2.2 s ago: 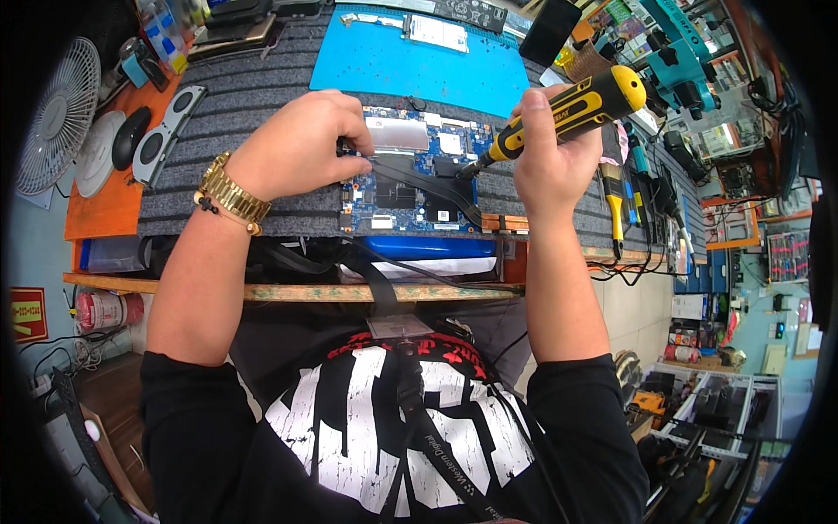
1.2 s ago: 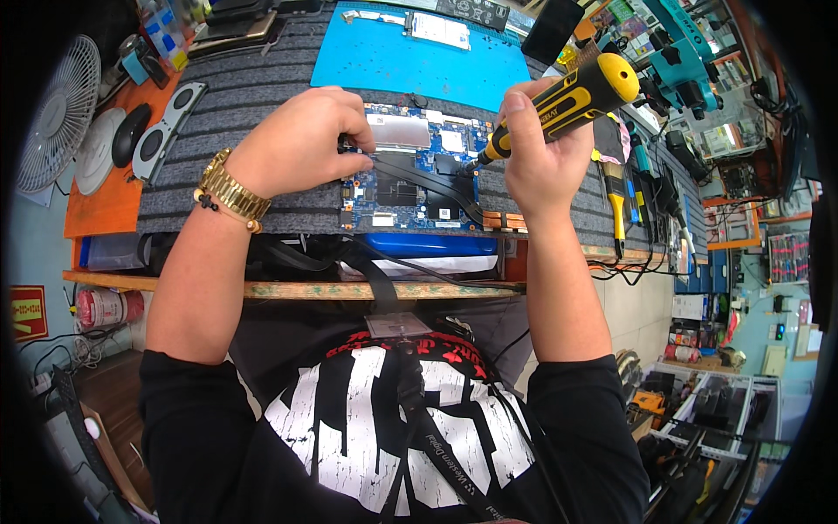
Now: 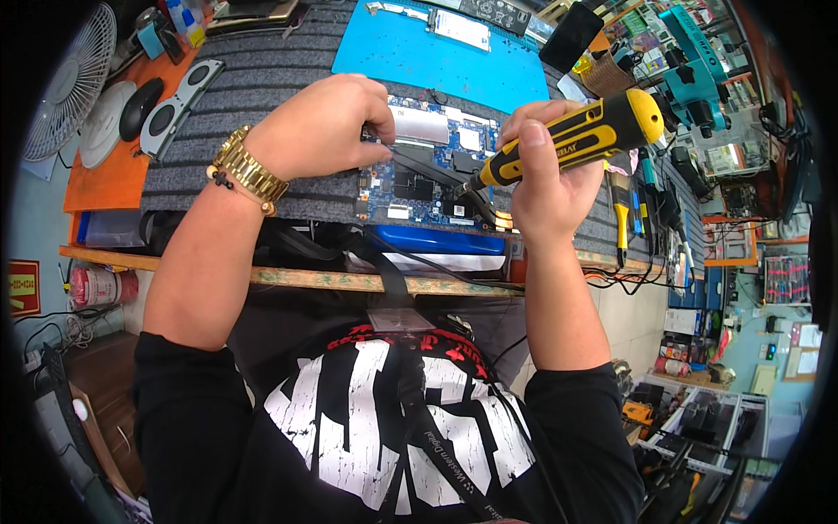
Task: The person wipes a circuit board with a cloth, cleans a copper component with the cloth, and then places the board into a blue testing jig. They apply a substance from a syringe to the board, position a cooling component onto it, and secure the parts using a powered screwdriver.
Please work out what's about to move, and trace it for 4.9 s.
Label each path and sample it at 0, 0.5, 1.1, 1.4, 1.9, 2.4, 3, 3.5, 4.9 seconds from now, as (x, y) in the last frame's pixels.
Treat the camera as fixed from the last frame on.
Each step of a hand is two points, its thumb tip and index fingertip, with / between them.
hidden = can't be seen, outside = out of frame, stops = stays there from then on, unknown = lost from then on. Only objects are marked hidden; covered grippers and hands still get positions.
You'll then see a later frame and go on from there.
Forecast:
yellow and black powered screwdriver: (571, 139) (565, 143) (564, 142) (559, 139) (593, 126) (590, 125) (582, 122) (578, 99) (553, 86)
right hand: (518, 125)/(531, 120) (497, 137)/(517, 127) (495, 138)/(518, 123) (490, 137)/(512, 123) (564, 100)/(562, 102) (562, 104)/(563, 105) (539, 106)/(540, 111) (540, 75)/(544, 78) (512, 69)/(516, 71)

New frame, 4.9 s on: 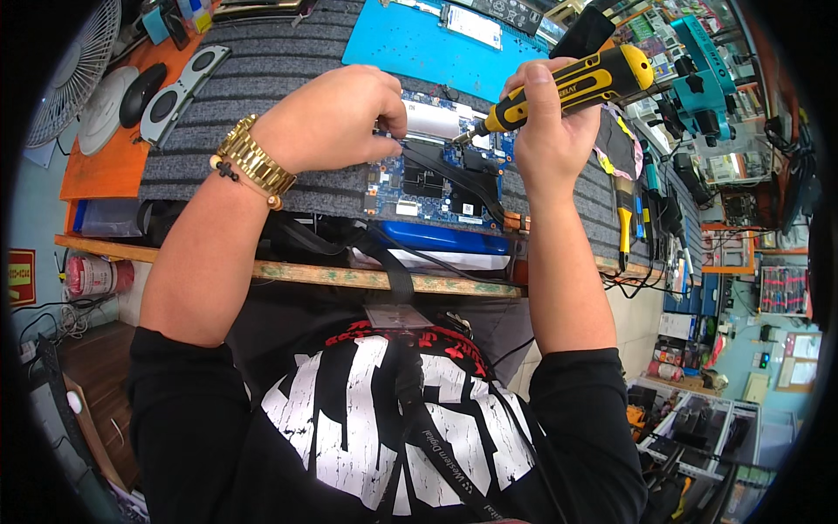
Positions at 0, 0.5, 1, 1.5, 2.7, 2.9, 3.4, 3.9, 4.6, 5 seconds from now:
yellow and black powered screwdriver: (570, 89) (565, 87) (558, 80) (554, 76) (519, 55) (504, 46) (487, 40) (486, 39) (497, 42) (551, 104)
left hand: (389, 151)/(390, 136) (389, 151)/(390, 135) (388, 151)/(390, 135) (390, 150)/(389, 136) (386, 149)/(383, 127) (386, 150)/(380, 126) (388, 147)/(371, 118) stops
right hand: (531, 70)/(533, 72) (511, 73)/(523, 75) (507, 69)/(506, 71) (489, 69)/(506, 70) (470, 38)/(472, 42) (442, 41)/(449, 43) (423, 42)/(431, 45) (423, 43)/(431, 46) (437, 35)/(443, 38) (509, 85)/(509, 86)

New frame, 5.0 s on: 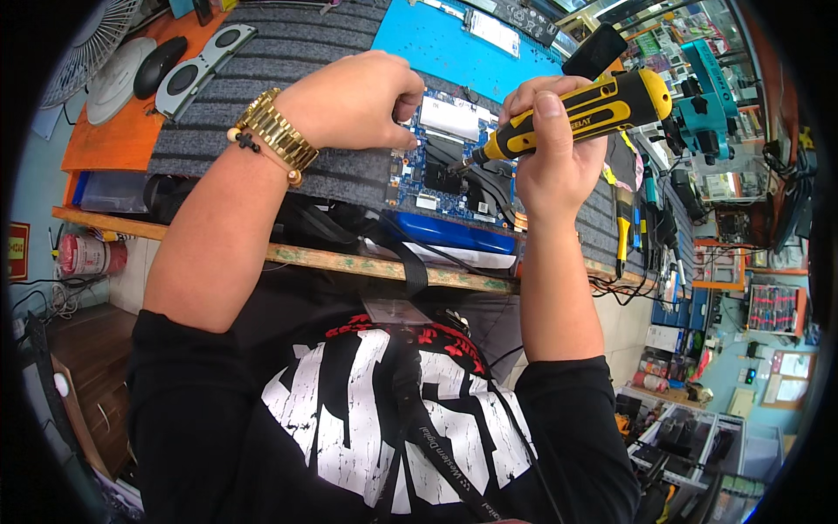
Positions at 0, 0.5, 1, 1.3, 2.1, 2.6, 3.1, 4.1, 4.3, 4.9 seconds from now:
yellow and black powered screwdriver: (576, 115) (575, 119) (575, 117) (575, 116) (576, 118) (576, 119) (561, 124) (562, 118) (560, 117) (590, 111)
right hand: (541, 94)/(538, 95) (533, 99)/(533, 99) (534, 98)/(537, 96) (535, 96)/(538, 96) (538, 97)/(540, 99) (539, 99)/(540, 101) (476, 117)/(502, 116) (477, 112)/(497, 112) (474, 113)/(494, 110) (566, 87)/(565, 87)

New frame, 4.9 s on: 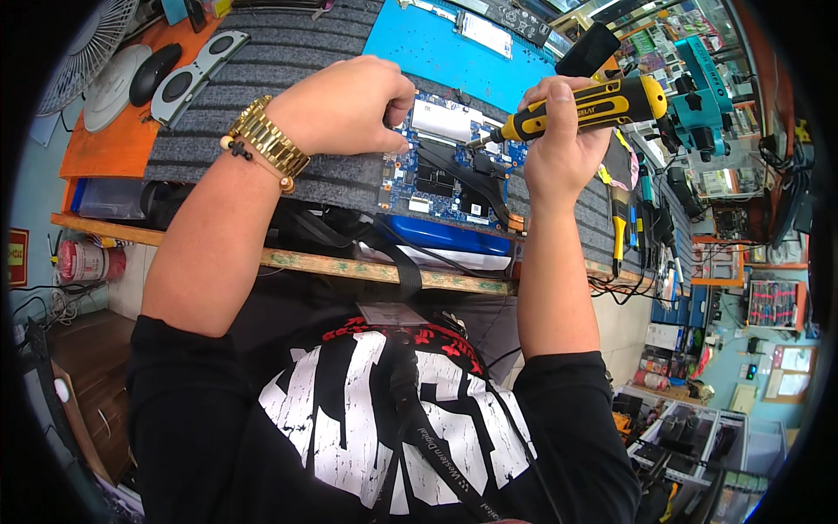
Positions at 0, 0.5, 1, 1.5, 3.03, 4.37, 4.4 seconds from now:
yellow and black powered screwdriver: (581, 110) (574, 104) (571, 94) (618, 151) (598, 192) stops
left hand: (397, 147)/(385, 121) (398, 147)/(386, 121) (399, 146)/(388, 121) (401, 135)/(387, 114) (388, 142)/(385, 109) (465, 161)/(481, 137) (462, 159)/(478, 134)
right hand: (557, 87)/(556, 87) (544, 82)/(544, 82) (535, 77)/(536, 80) (599, 163)/(614, 170) (551, 350)/(553, 348) (534, 453)/(536, 458) (534, 452)/(536, 457)

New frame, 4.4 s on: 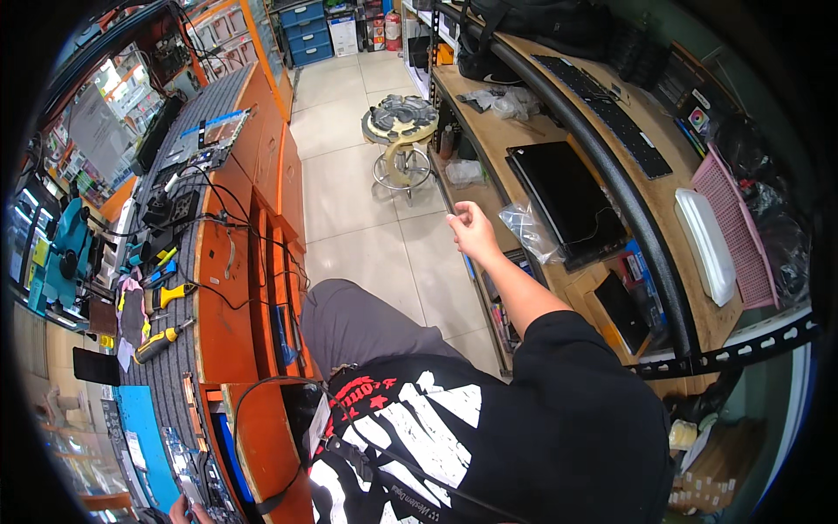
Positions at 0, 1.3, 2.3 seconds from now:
left hand: (196, 504)/(182, 497) (207, 510)/(197, 507) outside
right hand: (450, 218)/(459, 206) (433, 218)/(437, 210) (230, 140)/(232, 151)

